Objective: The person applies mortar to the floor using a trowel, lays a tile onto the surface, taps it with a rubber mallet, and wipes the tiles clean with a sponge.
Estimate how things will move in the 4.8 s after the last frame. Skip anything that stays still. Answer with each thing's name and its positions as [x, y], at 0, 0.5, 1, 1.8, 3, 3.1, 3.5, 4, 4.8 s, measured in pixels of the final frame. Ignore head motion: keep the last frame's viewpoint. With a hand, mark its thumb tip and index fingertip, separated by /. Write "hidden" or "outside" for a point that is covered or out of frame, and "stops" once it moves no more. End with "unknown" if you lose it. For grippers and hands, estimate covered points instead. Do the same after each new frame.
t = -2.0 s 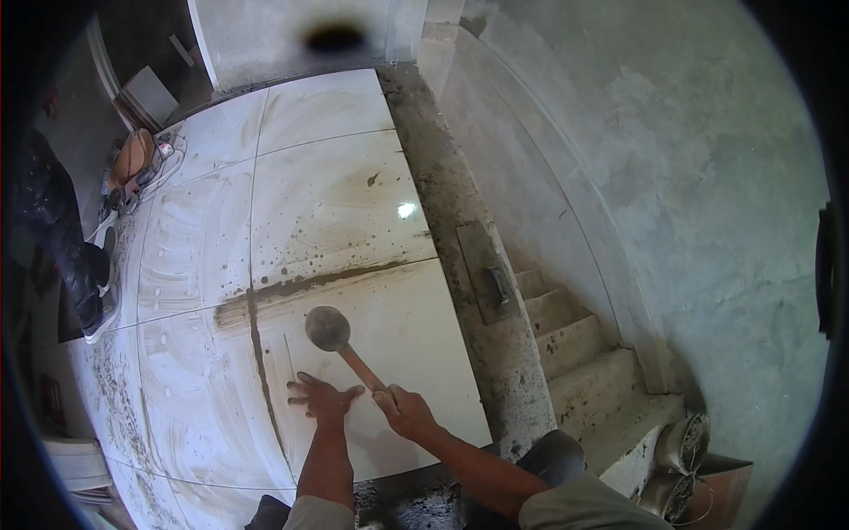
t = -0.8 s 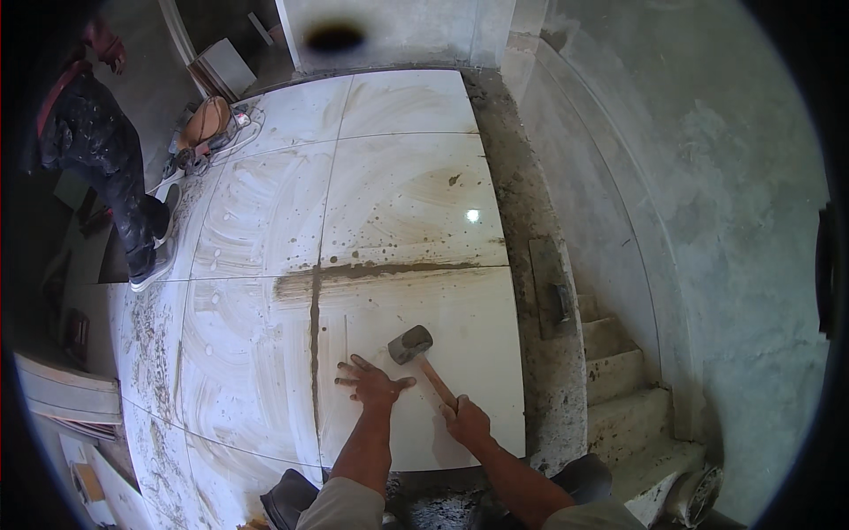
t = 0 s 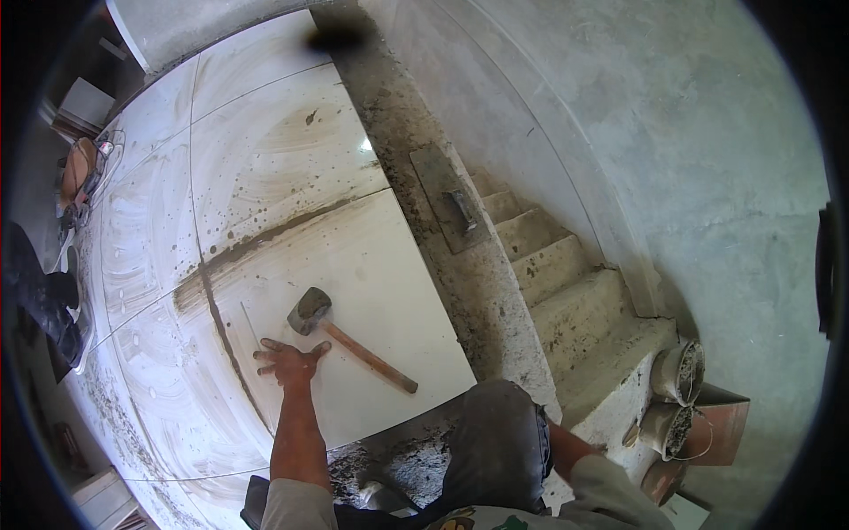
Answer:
worn yellow sponge: hidden hidden hidden outside outside outside outside outside [173, 527]
left hand: [327, 350]/[261, 342] [328, 350]/[261, 341] [330, 349]/[263, 342] [334, 345]/[266, 343] [316, 342]/[277, 344] [322, 355]/[291, 360] [201, 417]/[194, 393] outside [181, 513]/[178, 487]

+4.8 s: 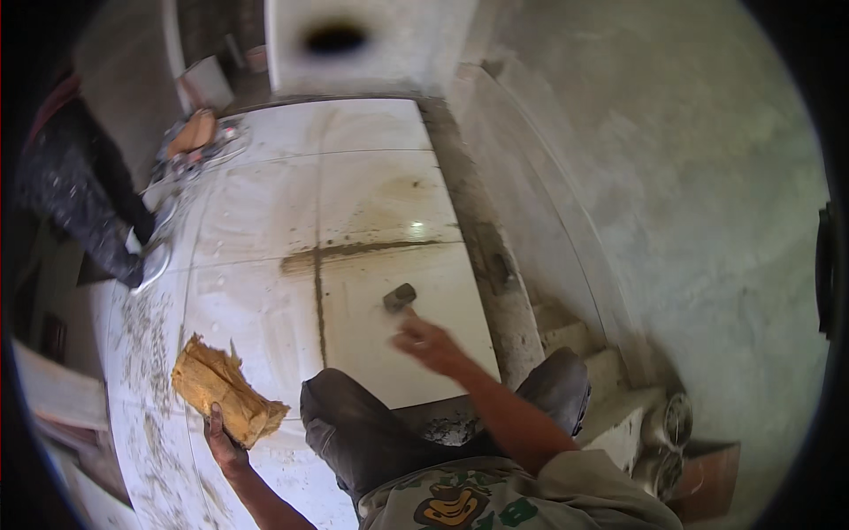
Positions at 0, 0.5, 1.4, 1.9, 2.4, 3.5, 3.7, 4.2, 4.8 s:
worn yellow sponge: [225, 392] [396, 334] [494, 289] [465, 227] [427, 233] [339, 228] [327, 229] [311, 258] [309, 314]
left hand: [215, 408]/[217, 393] [386, 356]/[370, 338] [396, 324]/[401, 334] [357, 342]/[346, 346] [447, 352]/[409, 353] [457, 385]/[434, 401] [461, 393]/[442, 410] [459, 400]/[444, 416] [460, 402]/[443, 417]
right hand: [393, 343]/[402, 336] [403, 364]/[403, 337] [487, 293]/[498, 278] [460, 235]/[475, 230] [421, 240]/[434, 233] [338, 231]/[341, 222] [328, 230]/[324, 224] [321, 253]/[314, 247] [325, 306]/[315, 302]

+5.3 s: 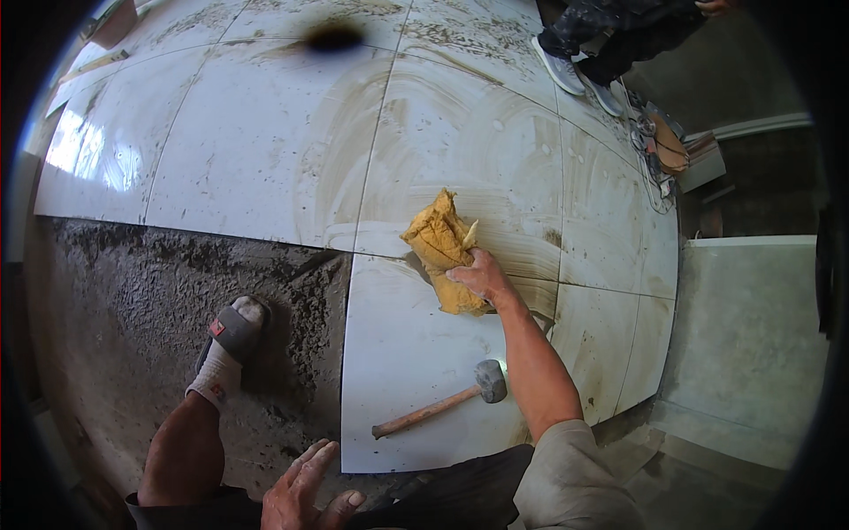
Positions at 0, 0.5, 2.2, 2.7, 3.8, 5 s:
worn yellow sponge: [444, 253] [403, 248] [332, 259] [580, 328] [429, 293] [348, 317]
left hand: [356, 497]/[329, 451] [345, 498]/[317, 450] [369, 514]/[344, 465] [423, 527]/[389, 478] [376, 524]/[345, 469] outside/[356, 488]
right hand: [450, 273]/[452, 254] [409, 267]/[410, 246] [345, 280]/[340, 255] [580, 337]/[580, 324] [434, 313]/[437, 294] [357, 330]/[342, 309]

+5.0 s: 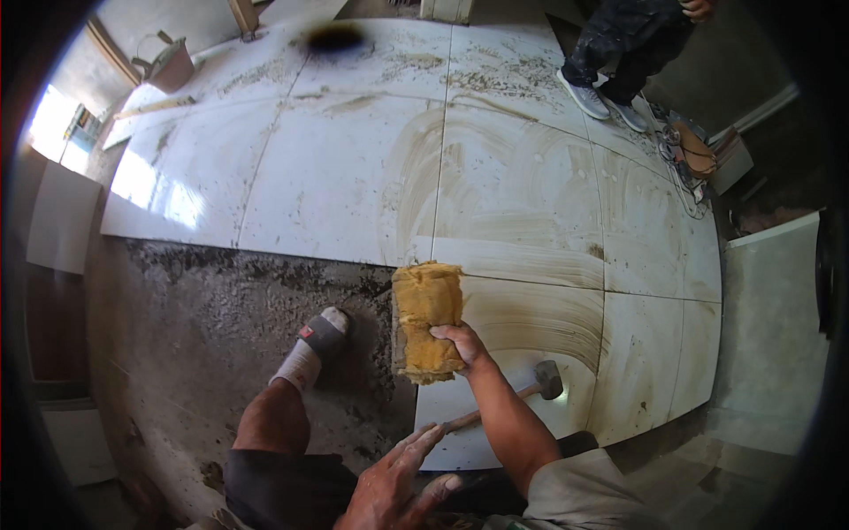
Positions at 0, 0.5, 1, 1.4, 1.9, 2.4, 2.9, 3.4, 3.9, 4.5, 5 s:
worn yellow sponge: [427, 321] [446, 335] [400, 366] [410, 371] [378, 355] [403, 349] [386, 384] [345, 356] [354, 347] [401, 393] [621, 407]
left hand: [459, 485]/[437, 431] [419, 403]/[380, 365] [396, 364]/[374, 329] [425, 395]/[393, 359] [384, 373]/[357, 349] [389, 378]/[367, 350] [343, 345]/[367, 344] [332, 324]/[341, 311] [325, 317]/[332, 310] [393, 350]/[410, 353] [389, 349]/[385, 349]
right hand: [435, 330]/[421, 315] [445, 349]/[434, 335] [413, 390]/[411, 371] [425, 376]/[428, 345] [388, 371]/[382, 344] [404, 349]/[407, 327] [387, 398]/[384, 363] [357, 379]/[367, 337] [352, 376]/[359, 337] [436, 397]/[444, 360] [619, 409]/[627, 403]

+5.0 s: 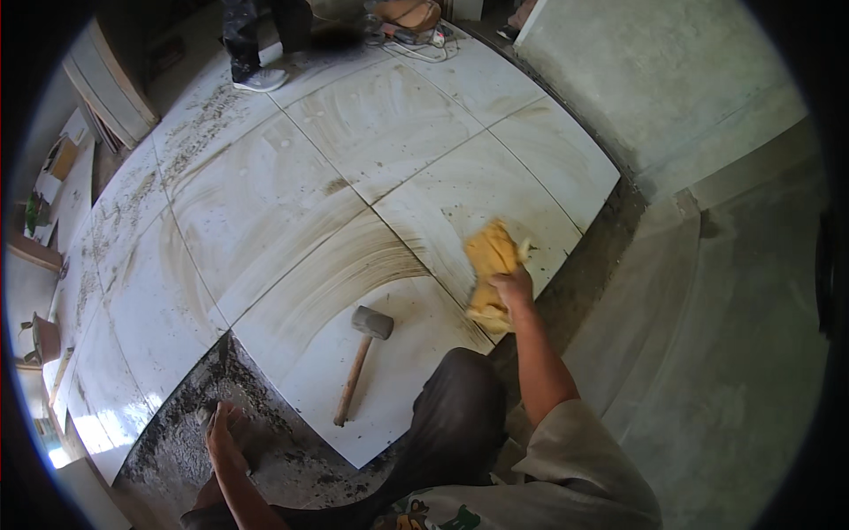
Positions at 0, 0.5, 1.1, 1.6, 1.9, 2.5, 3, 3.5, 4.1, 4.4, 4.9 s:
worn yellow sponge: [494, 274] [500, 308] [437, 264] [414, 236] [402, 221] [372, 210] [328, 237] [277, 285] [237, 350] [229, 365] [397, 220]
left hand: [220, 406]/[231, 406] [285, 414]/[275, 405] [295, 421]/[287, 417] [294, 426]/[286, 421] [294, 428]/[286, 423] [296, 433]/[287, 427] [293, 428]/[286, 425] [287, 424]/[282, 422] [293, 429]/[286, 425] [292, 425]/[287, 420] [289, 422]/[285, 416]
right hand: [490, 279]/[500, 265] [488, 310]/[499, 309] [429, 263]/[437, 259] [406, 233]/[411, 227] [394, 216]/[400, 213] [366, 215]/[373, 204] [327, 244]/[332, 236] [280, 292]/[279, 283] [242, 362]/[237, 351] [230, 376]/[223, 367] [396, 232]/[405, 220]

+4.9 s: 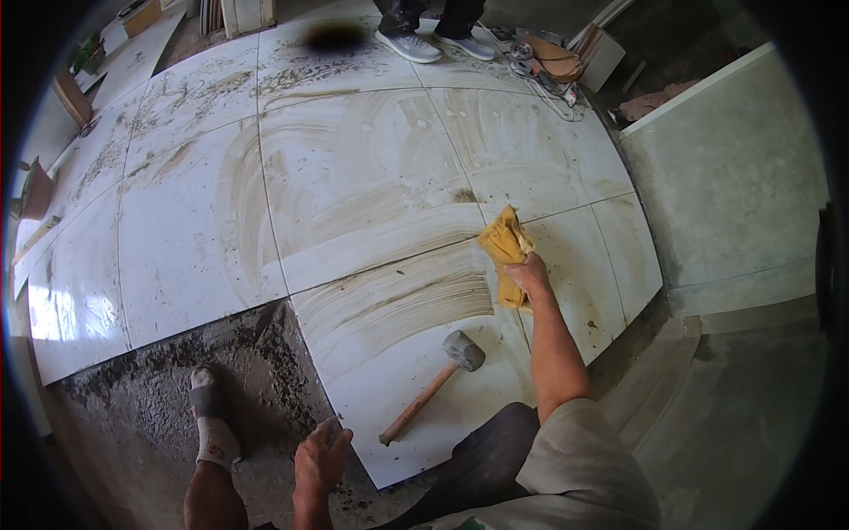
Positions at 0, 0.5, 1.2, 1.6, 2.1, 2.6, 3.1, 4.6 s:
worn yellow sponge: [508, 257] [321, 306] [505, 305] [600, 378] [602, 314] [556, 386] [587, 275] [507, 310]
left hand: [346, 434]/[332, 422] [348, 432]/[335, 427] [353, 375]/[332, 358] [386, 296]/[371, 251] [377, 296]/[358, 249] [387, 303]/[368, 255] [392, 306]/[377, 257] [380, 299]/[368, 251]
right hand: [505, 269]/[513, 260] [335, 317]/[337, 319] [504, 309]/[497, 299] [600, 375]/[598, 373] [600, 334]/[609, 327] [573, 389]/[571, 381] [586, 280]/[596, 275] [531, 319]/[526, 314]

